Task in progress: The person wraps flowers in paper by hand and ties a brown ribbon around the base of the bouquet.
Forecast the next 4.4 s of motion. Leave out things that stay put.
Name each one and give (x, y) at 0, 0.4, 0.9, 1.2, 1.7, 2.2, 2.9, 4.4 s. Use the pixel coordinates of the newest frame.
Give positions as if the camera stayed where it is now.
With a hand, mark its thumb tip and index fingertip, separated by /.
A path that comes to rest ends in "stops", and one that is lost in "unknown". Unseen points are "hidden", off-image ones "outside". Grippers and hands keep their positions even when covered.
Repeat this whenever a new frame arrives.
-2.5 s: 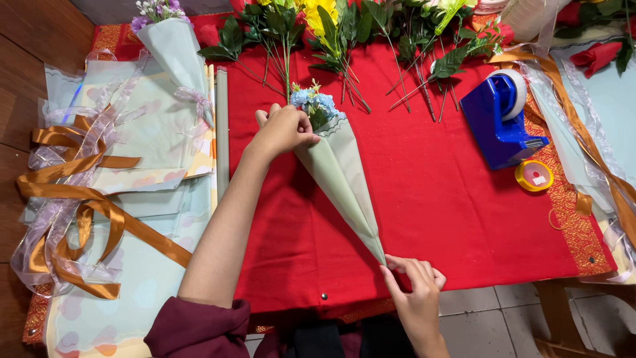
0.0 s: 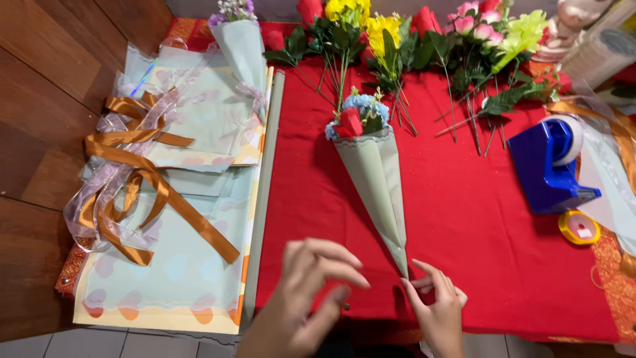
brown satin ribbon: (124, 156) (124, 156) (178, 121) (405, 201) (421, 247) (442, 261) (434, 228) (397, 256)
left hand: (345, 289)/(364, 286) (171, 193)/(140, 188) (191, 143)/(199, 129) (405, 299)/(424, 282) (422, 294)/(426, 262) (374, 258)/(370, 258) (284, 218)/(294, 217) (324, 258)/(350, 244)
right hand: (402, 281)/(413, 261) (394, 283)/(405, 262) (399, 275)/(412, 250) (407, 280)/(421, 261) (457, 250)/(443, 247) (554, 242)/(521, 250) (635, 251)/(606, 243) (368, 238)/(400, 198)

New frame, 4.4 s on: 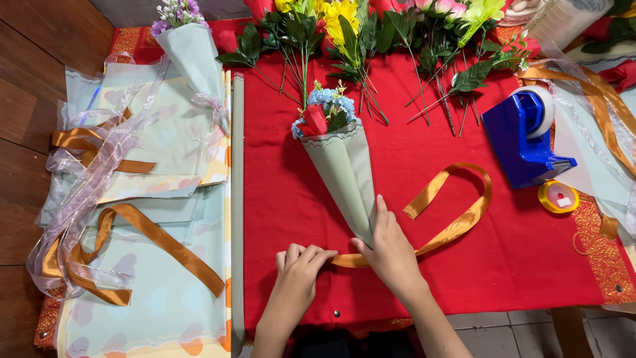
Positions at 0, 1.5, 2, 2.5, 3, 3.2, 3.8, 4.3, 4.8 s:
red and blue flower bouquet in green paper cone: (343, 171) (340, 153) (338, 154) (338, 154) (338, 154) (338, 154) (338, 154) (337, 156) (340, 160)
brown satin ribbon: (383, 259) (353, 274) (371, 261) (381, 241) (387, 269) (385, 267) (385, 264) (374, 266) (373, 226)
left hand: (310, 270)/(335, 252) (387, 289)/(381, 270) (366, 264)/(370, 258) (338, 252)/(345, 250) (348, 285)/(366, 275) (344, 285)/(365, 275) (342, 286)/(365, 273) (341, 284)/(363, 275) (334, 250)/(349, 239)
right hand: (352, 242)/(379, 196) (378, 199)/(365, 182) (391, 275)/(392, 268) (454, 231)/(445, 219) (462, 254)/(443, 240) (453, 255)/(433, 242) (450, 254)/(438, 213) (363, 246)/(372, 220) (367, 254)/(377, 223)

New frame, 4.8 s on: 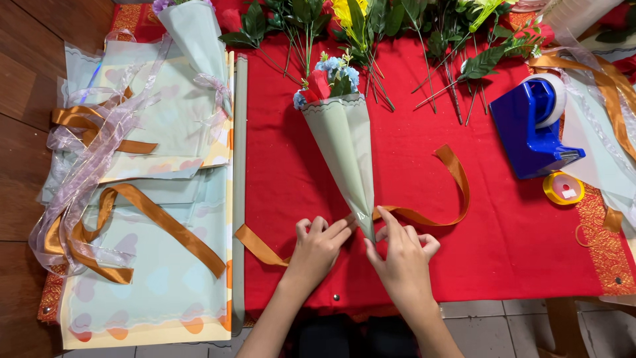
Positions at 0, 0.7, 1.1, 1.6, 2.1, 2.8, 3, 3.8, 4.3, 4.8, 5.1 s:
brown satin ribbon: (376, 213) (367, 206) (366, 204) (331, 200) (362, 202) (369, 173) (370, 165) (349, 115) (345, 139) (344, 128) (340, 152)
left hand: (336, 236)/(351, 225) (324, 213)/(326, 212) (286, 219)/(292, 206) (235, 198)/(251, 184) (264, 187)/(264, 160) (330, 157)/(335, 127) (366, 159)/(370, 130) (363, 112)/(368, 118) (359, 96)/(337, 146) (355, 134)/(358, 93) (348, 140)/(359, 106)
right hand: (369, 240)/(380, 210) (391, 223)/(404, 194) (414, 209)/(405, 198) (443, 189)/(445, 166) (449, 188)/(454, 174) (402, 143)/(387, 134) (390, 136)/(398, 112) (372, 124)/(370, 100) (355, 145)/(352, 136) (354, 152)/(348, 123) (362, 150)/(361, 147)

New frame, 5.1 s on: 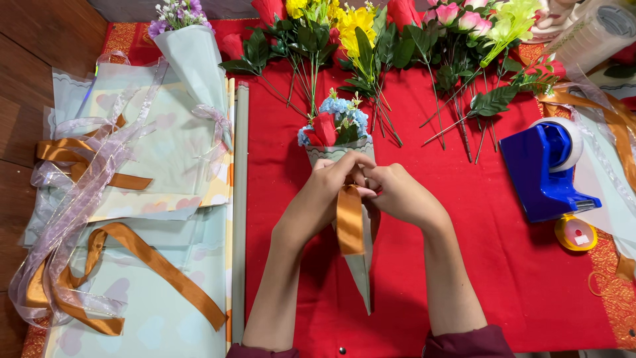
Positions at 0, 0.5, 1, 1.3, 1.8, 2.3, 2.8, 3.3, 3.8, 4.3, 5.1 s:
red and blue flower bouquet in green paper cone: (345, 185) (345, 185) (345, 185) (353, 188) (356, 185) (357, 185) (358, 186) (360, 188) (357, 184) (359, 191) (362, 192)
brown satin ribbon: (350, 204) (357, 181) (361, 211) (369, 224) (381, 229) (380, 235) (380, 238) (383, 242) (381, 237) (380, 242) (390, 247)
left hand: (359, 196)/(373, 164) (363, 180)/(368, 187) (342, 236)/(362, 230) (322, 260)/(343, 263) (325, 265)/(346, 283) (332, 276)/(347, 299) (331, 292)/(344, 314) (310, 293)/(339, 269) (365, 221)/(350, 215) (370, 230)/(337, 207) (369, 269)/(361, 262)
right hand: (371, 198)/(371, 195) (369, 195)/(358, 171) (406, 160)/(400, 151) (413, 153)/(410, 149) (410, 152)/(409, 146) (423, 143)/(422, 144) (427, 142)/(425, 142) (459, 172)/(448, 158) (390, 239)/(391, 228) (391, 251)/(392, 240) (414, 244)/(420, 232)

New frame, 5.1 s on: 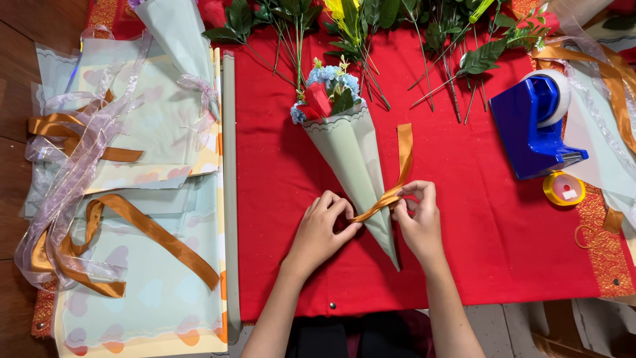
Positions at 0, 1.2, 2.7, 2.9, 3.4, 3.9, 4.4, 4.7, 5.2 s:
red and blue flower bouquet in green paper cone: (350, 154) (349, 157) (348, 148) (349, 148) (346, 144) (346, 144) (347, 143) (347, 143) (348, 138)
brown satin ribbon: (378, 206) (377, 226) (378, 224) (378, 223) (377, 219) (376, 220) (378, 220) (374, 220) (381, 213)
left hand: (357, 227)/(348, 220) (347, 252)/(347, 220) (340, 283)/(345, 280) (340, 284)/(345, 280) (325, 265)/(332, 256) (383, 246)/(363, 224) (362, 233)/(366, 234) (359, 236)/(360, 239) (376, 224)/(367, 224)
right hand: (402, 203)/(407, 190) (420, 201)/(411, 197) (429, 161)/(410, 153) (431, 160)/(411, 150) (433, 153)/(416, 146) (390, 216)/(380, 209) (394, 197)/(388, 208) (399, 193)/(387, 206) (400, 192)/(389, 197)

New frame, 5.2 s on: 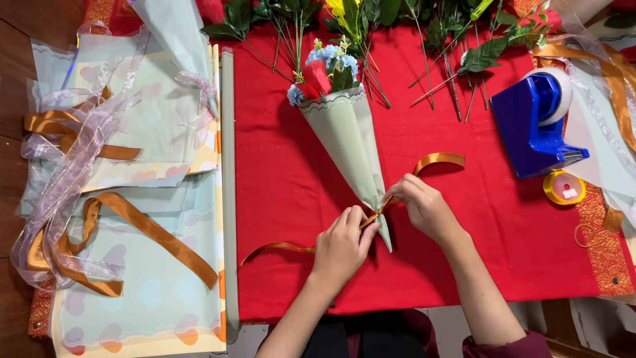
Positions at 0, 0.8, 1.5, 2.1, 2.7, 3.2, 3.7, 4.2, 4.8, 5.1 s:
red and blue flower bouquet in green paper cone: (345, 137) (344, 144) (340, 145) (334, 145) (331, 143) (329, 139) stops
brown satin ribbon: (378, 213) (367, 222) (363, 221) (332, 221) (325, 220) (324, 219) (327, 218) stops
left hand: (373, 224)/(364, 224) (361, 230)/(356, 235) (373, 247)/(355, 224) (334, 245)/(321, 233) (323, 249)/(326, 241) (328, 247)/(328, 242) (331, 247)/(328, 240) (331, 248)/(329, 241) (334, 245)/(326, 234) (335, 243)/(316, 220)
right hand: (397, 191)/(386, 196) (384, 211)/(382, 216) (370, 171)/(371, 169) (312, 94)/(304, 90) (310, 94)/(305, 88) (299, 74)/(302, 79) (362, 95)/(359, 90) (358, 95)/(361, 96) (376, 88)/(378, 90) (351, 183)/(352, 180)

